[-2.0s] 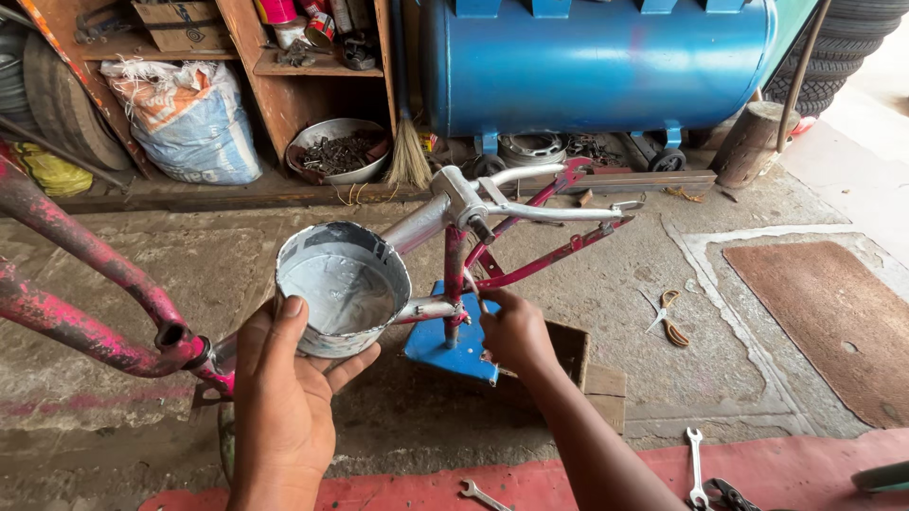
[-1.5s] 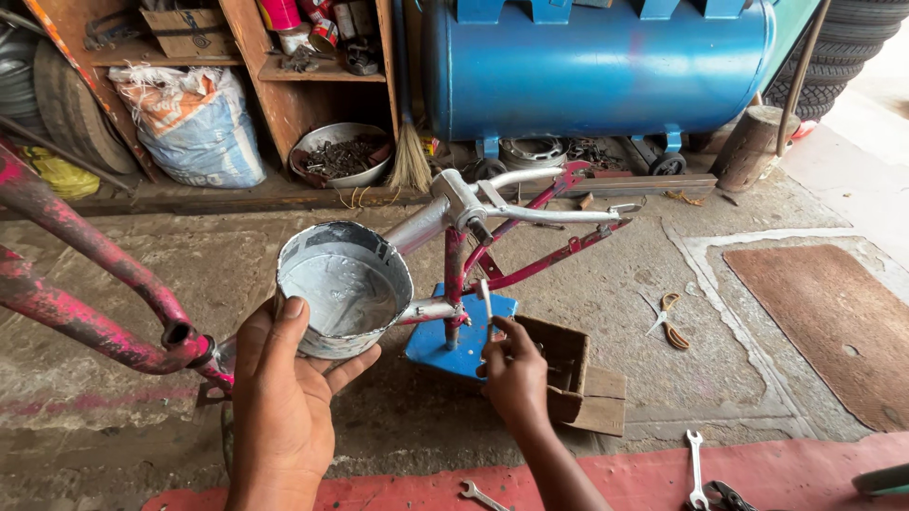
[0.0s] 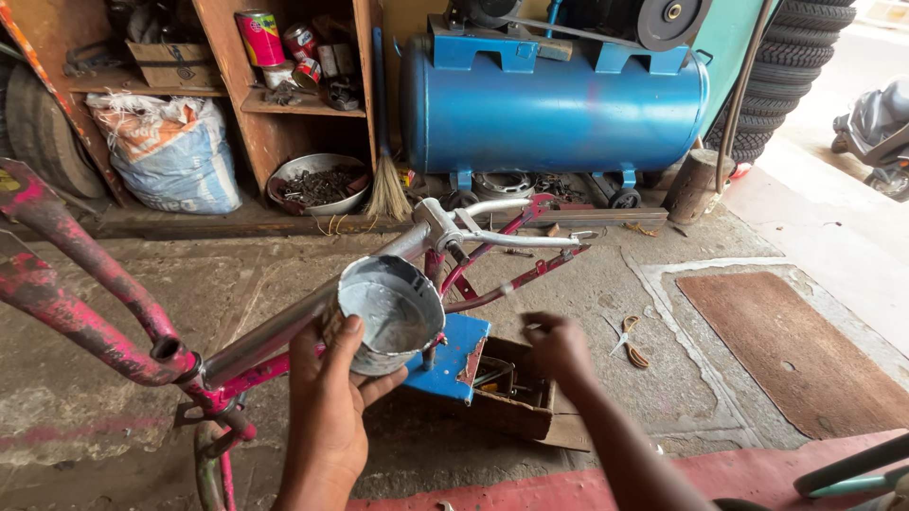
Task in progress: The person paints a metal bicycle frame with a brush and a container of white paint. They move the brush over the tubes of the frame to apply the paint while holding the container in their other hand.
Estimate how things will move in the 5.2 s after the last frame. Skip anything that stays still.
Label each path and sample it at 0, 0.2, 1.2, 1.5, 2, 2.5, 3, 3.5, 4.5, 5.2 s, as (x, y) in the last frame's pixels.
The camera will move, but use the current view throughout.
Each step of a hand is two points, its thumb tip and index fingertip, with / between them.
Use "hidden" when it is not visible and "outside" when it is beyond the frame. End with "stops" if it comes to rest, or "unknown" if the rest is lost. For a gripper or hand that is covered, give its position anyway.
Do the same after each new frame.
open tin of silver-white paint: (388, 312) (393, 327) (379, 334) (367, 333) (348, 332) (327, 326) (328, 321) (330, 320) (325, 318) (321, 316)
thin toothbrush-like paint brush: (523, 317) (523, 280) (433, 324) (435, 317) (437, 309) (477, 297) (467, 260) (473, 262) (470, 279) (440, 317)
left hand: (350, 323)/(339, 310) (361, 335)/(348, 321) (358, 345)/(328, 321) (341, 341)/(318, 323) (319, 341)/(299, 326) (283, 338)/(279, 328) (284, 333)/(279, 326) (287, 334)/(282, 326) (284, 330)/(276, 322) (279, 329)/(274, 324)
right hand: (528, 330)/(523, 318) (547, 302)/(539, 287) (478, 329)/(461, 318) (480, 322)/(464, 312) (479, 320)/(465, 309) (496, 311)/(492, 297) (493, 260)/(498, 259) (497, 268)/(501, 266) (491, 287)/(497, 285) (457, 325)/(463, 327)

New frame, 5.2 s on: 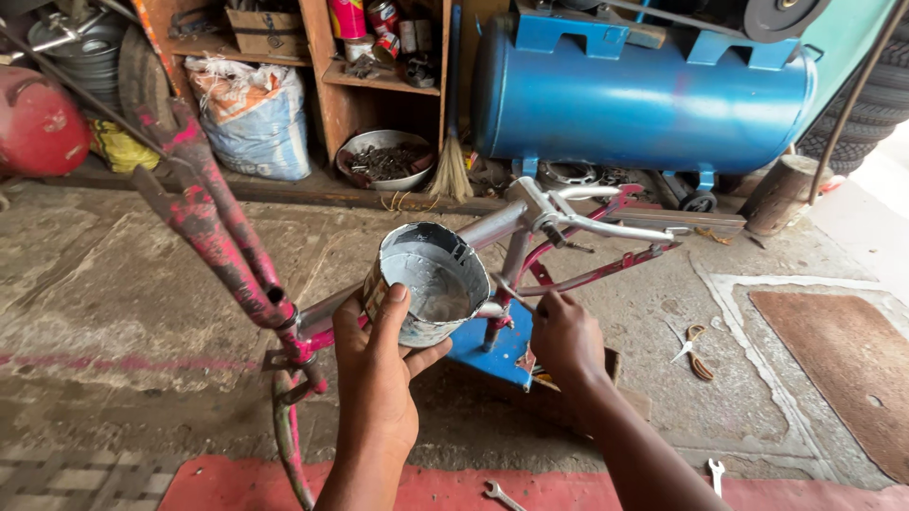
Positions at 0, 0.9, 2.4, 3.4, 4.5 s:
open tin of silver-white paint: (428, 282) (424, 283) (410, 285) stops
thin toothbrush-like paint brush: (520, 301) (554, 289) (493, 314) (510, 302) (527, 315)
left hand: (394, 289)/(380, 285) (386, 290)/(378, 286) (363, 295)/(372, 282) (356, 289)/(366, 280) (358, 295)/(358, 283)
right hand: (537, 310)/(542, 314) (563, 328)/(557, 316) (495, 304)/(515, 284) (520, 320)/(520, 309) (548, 324)/(540, 316)

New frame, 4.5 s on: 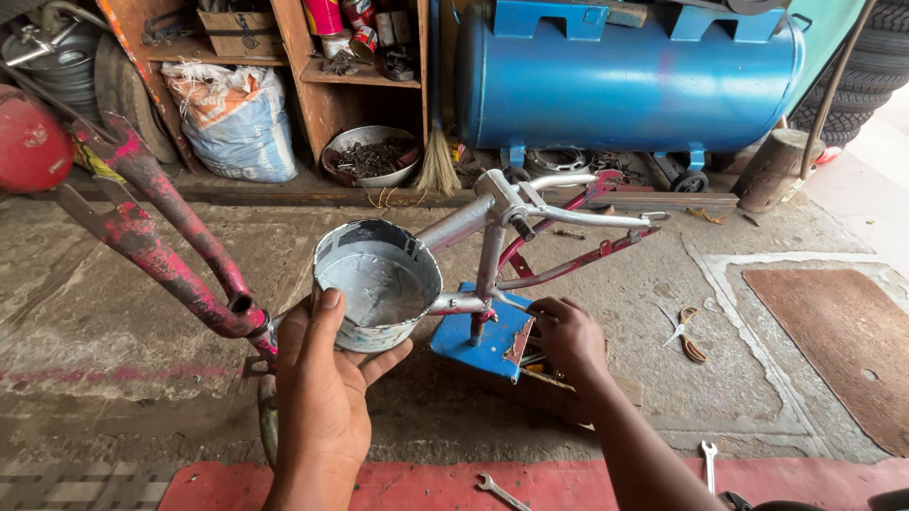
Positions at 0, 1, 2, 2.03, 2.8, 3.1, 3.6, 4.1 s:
open tin of silver-white paint: (376, 284) (342, 301) (355, 293) (354, 293) (382, 303) (413, 315) (417, 326) (327, 374)
thin toothbrush-like paint brush: (520, 307) (482, 336) (483, 341) (483, 340) (516, 315) (515, 277) (483, 313) (487, 280)
left hand: (328, 298)/(333, 284) (284, 322)/(307, 298) (296, 313)/(325, 288) (296, 313)/(325, 287) (338, 314)/(341, 297) (389, 321)/(367, 305) (408, 335)/(364, 313) (275, 389)/(293, 359)
right hand: (540, 314)/(533, 307) (475, 335)/(477, 328) (482, 338)/(478, 333) (480, 335)/(476, 329) (521, 323)/(517, 309) (542, 283)/(533, 270) (513, 313)/(509, 301) (511, 303)/(496, 303)

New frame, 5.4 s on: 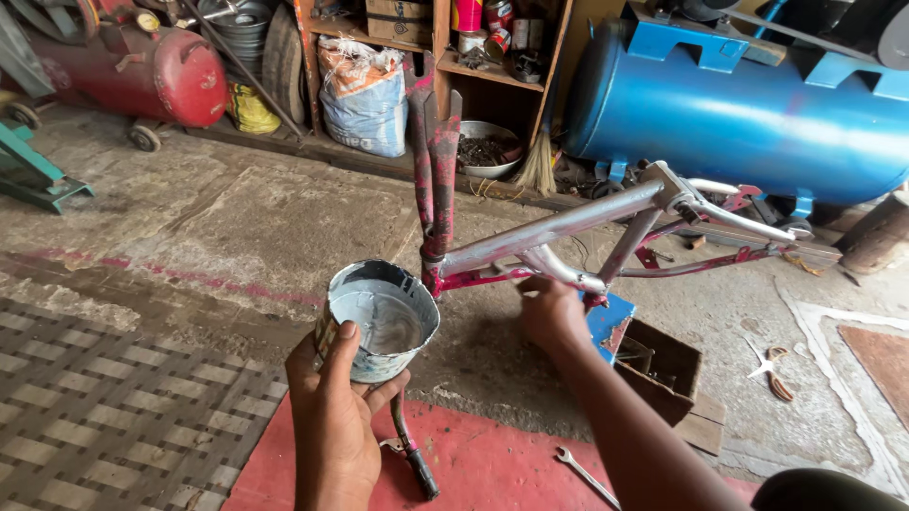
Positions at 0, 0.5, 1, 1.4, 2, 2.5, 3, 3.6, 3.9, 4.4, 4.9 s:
open tin of silver-white paint: (379, 319) (370, 317) (379, 313) (393, 314) (415, 315) (415, 312) (414, 309) (414, 310) (406, 316) (376, 306) (372, 300)
thin toothbrush-like paint brush: (517, 285) (490, 290) (486, 288) (500, 289) (485, 316) (480, 309) (482, 310) (487, 298) (497, 301) (508, 304) (457, 307)
left hand: (346, 323)/(353, 316) (338, 320)/(346, 315) (348, 315)/(352, 312) (365, 318)/(364, 307) (404, 324)/(361, 312) (405, 324)/(362, 311) (404, 322)/(362, 310) (398, 318)/(360, 311) (383, 319)/(382, 309) (346, 311)/(352, 298) (343, 303)/(348, 297)
right hand: (528, 298)/(522, 286) (504, 307)/(496, 292) (500, 304)/(494, 289) (512, 308)/(508, 293) (510, 321)/(492, 304) (508, 316)/(490, 306) (510, 313)/(496, 303) (520, 298)/(503, 290) (531, 315)/(516, 302) (521, 327)/(516, 317) (460, 329)/(458, 315)

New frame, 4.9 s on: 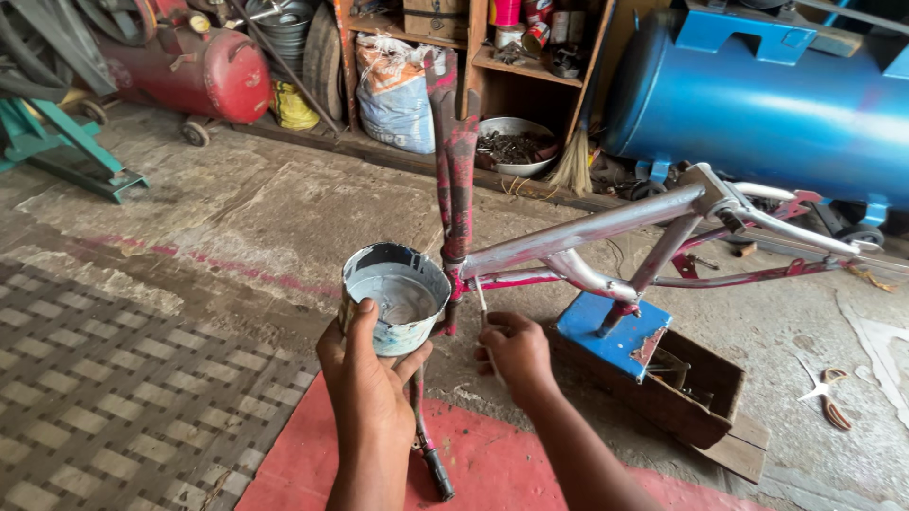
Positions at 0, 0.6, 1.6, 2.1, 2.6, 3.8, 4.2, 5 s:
thin toothbrush-like paint brush: (483, 308) (532, 299) (532, 279) (547, 297) (579, 304) (494, 309) (502, 312) (474, 332)
left hand: (365, 300)/(371, 293) (371, 304)/(375, 293) (374, 301)/(376, 287) (376, 299)/(380, 291) (377, 297)/(385, 281) (369, 297)/(373, 289) (361, 294)/(365, 283) (354, 297)/(354, 289)
right hand: (485, 331)/(484, 317) (541, 320)/(540, 307) (549, 294)/(546, 287) (562, 318)/(563, 303) (587, 329)/(590, 318) (508, 322)/(506, 312) (506, 339)/(509, 328) (475, 330)/(468, 325)

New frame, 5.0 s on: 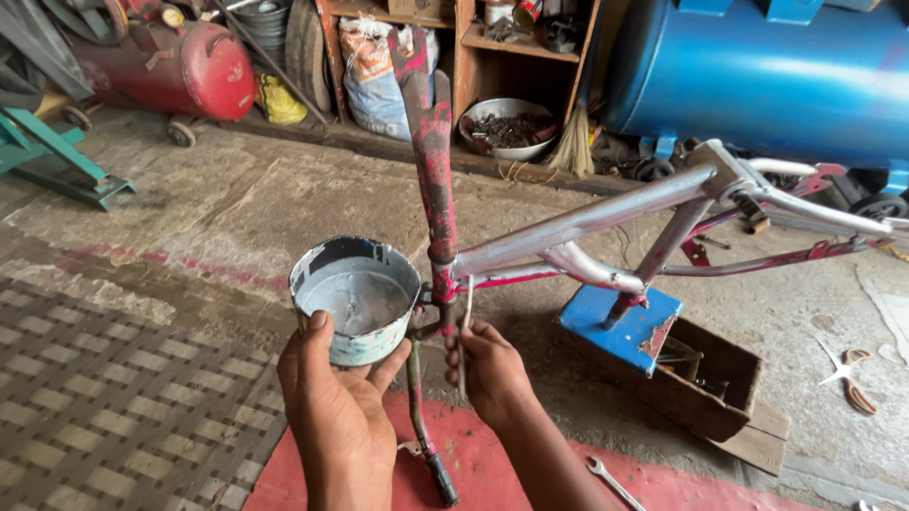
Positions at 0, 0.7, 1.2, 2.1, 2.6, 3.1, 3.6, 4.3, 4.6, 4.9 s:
open tin of silver-white paint: (355, 299) (341, 296) stops
thin toothbrush-like paint brush: (464, 335) (506, 262) (490, 295) (479, 306) (482, 303) (494, 306) (479, 355) (446, 360) (449, 355) (476, 317)
left hand: (315, 316)/(321, 303) (302, 310)/(312, 294) (296, 316)/(301, 302) stops
right hand: (465, 333)/(459, 328) (539, 241)/(549, 247) (517, 305)/(511, 289) (505, 305)/(497, 297) (506, 309)/(501, 294) (523, 314)/(517, 302) (479, 364)/(480, 339) (445, 361)/(462, 336) (451, 360)/(451, 341) (477, 347)/(474, 336)

